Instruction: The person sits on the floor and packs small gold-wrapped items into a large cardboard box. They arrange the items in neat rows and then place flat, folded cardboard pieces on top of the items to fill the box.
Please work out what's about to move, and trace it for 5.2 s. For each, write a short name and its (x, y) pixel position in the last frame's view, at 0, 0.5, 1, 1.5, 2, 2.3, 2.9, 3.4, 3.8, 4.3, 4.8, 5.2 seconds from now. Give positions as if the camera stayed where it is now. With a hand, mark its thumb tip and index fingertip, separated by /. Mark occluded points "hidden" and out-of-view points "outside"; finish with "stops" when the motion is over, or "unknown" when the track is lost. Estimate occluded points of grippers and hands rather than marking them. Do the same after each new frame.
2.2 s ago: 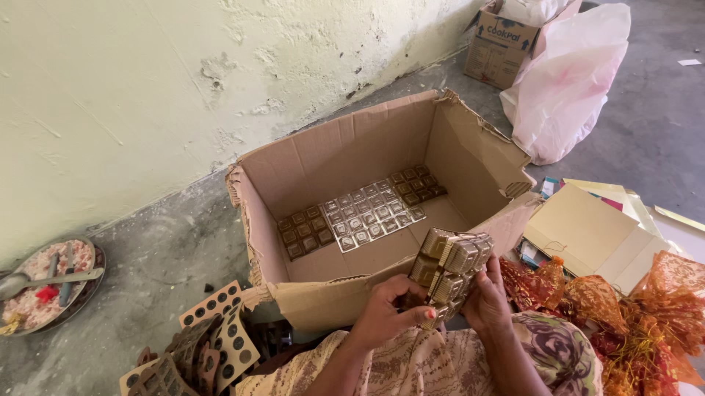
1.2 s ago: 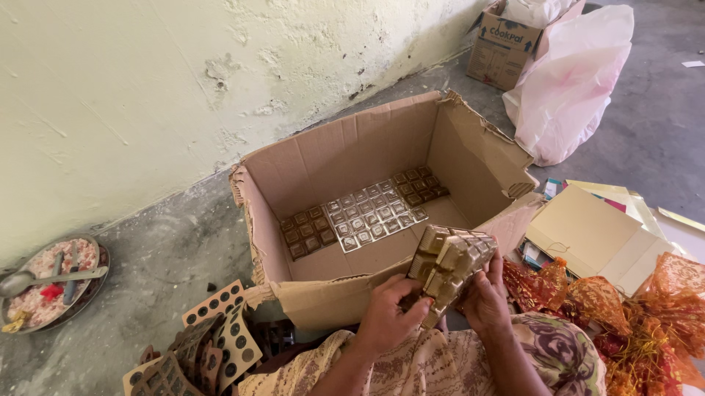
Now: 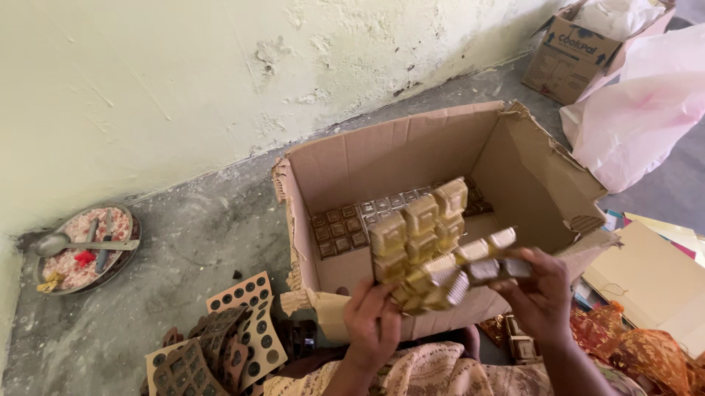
gold plastic nine-cell tray: (479, 273) (329, 203) (318, 208) (381, 206) (347, 231) (351, 267) (359, 279) (359, 291) (347, 298) (348, 287) (349, 278) (345, 276)
gold plastic nine-cell tray: (438, 275) (334, 216) (328, 231) (324, 205) (325, 202) (333, 203) (341, 200) (340, 200) (348, 208) stops
gold plastic nine-cell tray: (416, 229) (318, 207) (307, 223) (296, 202) (295, 199) (300, 197) (309, 193) stops
left hand: (389, 297)/(400, 284) (331, 263)/(339, 261) (323, 255)/(327, 250) (309, 244)/(308, 239) (312, 242)/(310, 238) (315, 244)/(314, 236) (320, 240)/(323, 233) (320, 242)/(321, 233) (323, 244)/(327, 239) (319, 245)/(322, 241) stops
right hand: (497, 284)/(520, 249) (376, 199)/(363, 165) (365, 227)/(363, 204) (421, 229)/(424, 224) (391, 230)/(379, 223) (369, 250)/(364, 247) (345, 270)/(348, 271) (353, 252)/(357, 259) (380, 301)/(370, 287) (362, 262)/(356, 257) (371, 263)/(366, 261) (385, 260)/(377, 250)

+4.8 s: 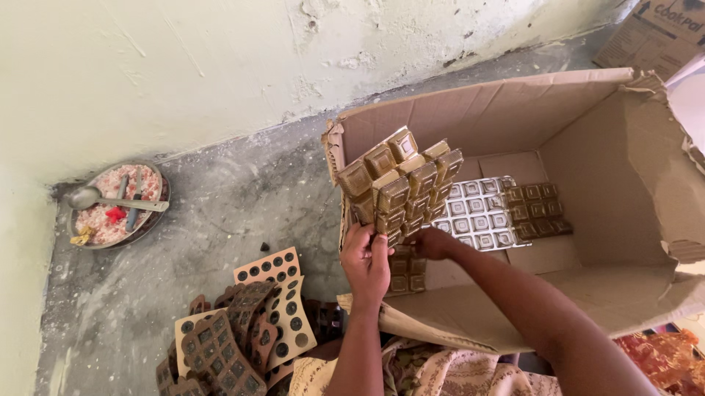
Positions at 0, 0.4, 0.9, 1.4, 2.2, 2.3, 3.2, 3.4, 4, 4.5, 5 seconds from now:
gold plastic nine-cell tray: (415, 195) (417, 195) (402, 187) (407, 192) (415, 193) (417, 192) (425, 197) (430, 200) (447, 206) (456, 201) (486, 219)
gold plastic nine-cell tray: (380, 175) (381, 175) (366, 171) (371, 175) (374, 177) (376, 176) (388, 178) (394, 179) (410, 179) (408, 174) (440, 185)
large silver plastic tray: (474, 215) (474, 215) (466, 195) stops
gold plastic nine-cell tray: (538, 210) (538, 210) (538, 210) (536, 204) (538, 171) (527, 170) stops
left hand: (380, 234)/(385, 227) (382, 234)/(383, 229) (374, 233)/(379, 224) (375, 234)/(379, 228) (374, 234)/(377, 227) (375, 234)/(378, 227) (381, 234)/(383, 228) (387, 232)/(389, 225) (399, 229)/(401, 229) (400, 228)/(405, 223) (423, 234)/(427, 228)
right hand: (414, 250)/(408, 246) (431, 248)/(422, 236) (476, 250)/(456, 236) (501, 225)/(492, 213) (518, 198)/(527, 192) (517, 209)/(518, 210) (491, 217)/(495, 219) (494, 198)/(493, 193) (478, 234)/(478, 222) outside/(695, 313) outside

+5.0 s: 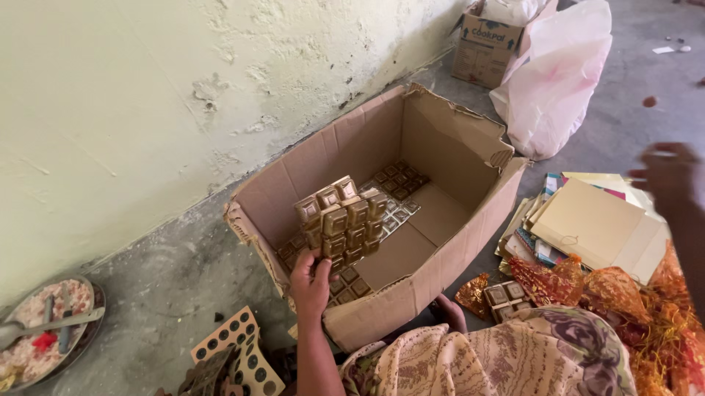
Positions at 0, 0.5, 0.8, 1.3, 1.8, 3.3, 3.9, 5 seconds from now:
gold plastic nine-cell tray: (352, 230) (357, 229) (353, 234) (353, 215) (372, 258) (378, 259) stops
gold plastic nine-cell tray: hidden (354, 229) (347, 235) (345, 214) (369, 254) (344, 248) (418, 242) (412, 234)
gold plastic nine-cell tray: (327, 213) (336, 215) (329, 218) (293, 227) (278, 224) (278, 225) (286, 225) (320, 228)
left hand: (325, 258)/(329, 253) (341, 265)/(339, 260) (340, 263)/(337, 258) (301, 254)/(300, 246) (290, 260)/(285, 251) (288, 265)/(283, 257) (294, 264)/(289, 256) (336, 268)/(324, 268)
right hand: (635, 161)/(636, 157) (384, 231)/(385, 195) (370, 218)/(370, 192) (374, 187)/(362, 169) (368, 240)/(354, 230) (362, 247)/(352, 220) (432, 227)/(421, 214) (334, 241)/(308, 206)

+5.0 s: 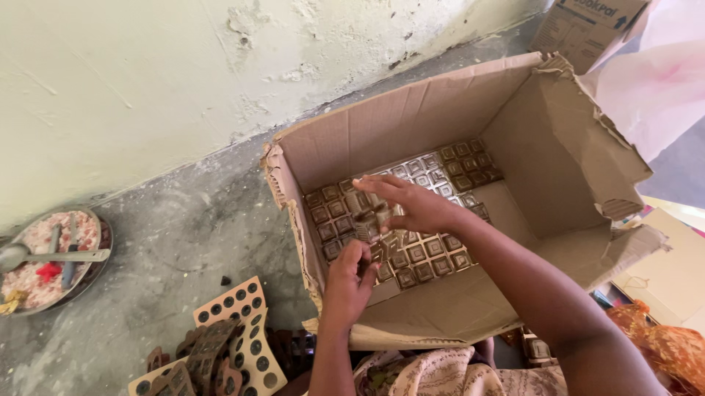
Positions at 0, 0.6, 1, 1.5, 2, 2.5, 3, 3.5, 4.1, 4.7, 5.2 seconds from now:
gold plastic nine-cell tray: (369, 215) (495, 194) (490, 207) (484, 197) (481, 195) (499, 202) stops
gold plastic nine-cell tray: (536, 350) (536, 350) (536, 350) (536, 350) (536, 350) (536, 350) (556, 327) (626, 297) outside outside (679, 169)
gold plastic nine-cell tray: hidden hidden hidden hidden hidden hidden hidden (591, 288) outside (702, 298) (592, 148)
gold plastic nine-cell tray: hidden hidden hidden hidden hidden hidden (535, 325) (590, 290) outside (702, 299) (591, 150)
red and gold fabric pouch: (580, 306) (580, 306) (580, 306) (580, 306) (580, 306) (580, 306) (580, 306) (630, 323) outside (544, 294) (544, 294)
left hand: (379, 263)/(366, 262) (386, 256)/(371, 223) (393, 255)/(379, 225) (393, 253)/(380, 225) (398, 255)/(385, 227) (398, 255)/(386, 226) (383, 252)/(371, 230) (388, 249)/(378, 224) (390, 244)/(380, 224) (392, 243)/(384, 223) (387, 239)/(382, 223)
right hand: (380, 230)/(355, 184) (486, 179)/(461, 165) (489, 202)/(464, 190) (478, 185)/(456, 179) (492, 222)/(474, 217) (584, 150)/(572, 130) (540, 319)/(514, 285) (618, 298)/(619, 283) outside outside (646, 165)/(636, 144)

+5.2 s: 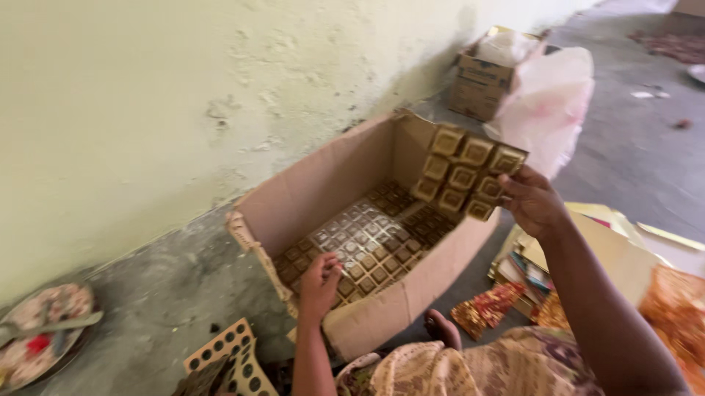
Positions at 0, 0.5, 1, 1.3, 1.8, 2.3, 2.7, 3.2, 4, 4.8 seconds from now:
gold plastic nine-cell tray: (468, 173) (321, 218) (313, 248) (306, 244) (323, 208) (351, 182) (387, 212) (381, 277) (408, 200) (408, 225)
gold plastic nine-cell tray: (468, 173) (324, 219) (314, 251) (307, 247) (328, 214) (358, 186) (394, 216) (387, 282) (375, 289) (375, 289)
gold plastic nine-cell tray: (468, 174) (324, 220) (311, 252) (301, 247) (289, 237) (292, 235) (286, 234) (284, 231) (335, 257) (311, 262)
left hand: (339, 265)/(335, 253) (294, 252)/(306, 243) (322, 265)/(312, 259) (329, 265)/(314, 261) (313, 256)/(301, 257) (312, 254)/(301, 252) (303, 254)/(294, 252) (296, 267)/(288, 259) (341, 293)/(337, 276) (314, 294)/(309, 281)
right hand: (502, 179)/(495, 167) (328, 191)/(309, 173) (319, 230)/(310, 215) (318, 256)/(305, 230) (339, 216)/(332, 195) (370, 205)/(354, 179) (400, 243)/(382, 221) (382, 318)/(363, 297) (411, 228)/(384, 217) (405, 284)/(392, 264)

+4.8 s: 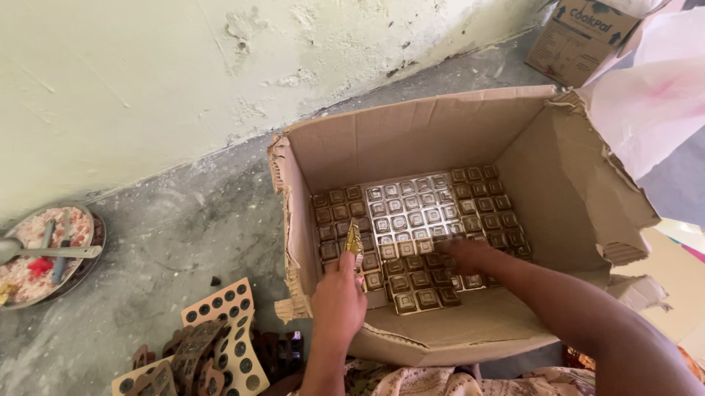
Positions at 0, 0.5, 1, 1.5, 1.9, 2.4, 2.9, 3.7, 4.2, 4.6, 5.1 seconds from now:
gold plastic nine-cell tray: (421, 286) (415, 285) (408, 216) (389, 202) stops
gold plastic nine-cell tray: (354, 244) (349, 246) (339, 231) (338, 229) (339, 231) (366, 248) (385, 313) (384, 286) (449, 187) (441, 185) (433, 193)
left hand: (353, 283)/(349, 266) (349, 286)/(345, 269) (346, 273)/(340, 253) (349, 266)/(339, 254) (344, 264)/(338, 253) (349, 269)/(353, 252) (340, 263)/(325, 232) (351, 259)/(339, 239) (355, 256)/(346, 241) (355, 257)/(345, 244) (359, 254)/(352, 244)
right hand: (449, 275)/(436, 247) (438, 296)/(443, 254) (435, 220)/(430, 190) (404, 201)/(407, 186) (391, 196)/(392, 173) (385, 247)/(364, 221) (410, 314)/(399, 313) (376, 271)/(373, 265) (463, 186)/(473, 172) (462, 192)/(488, 180) (440, 212)/(435, 196)

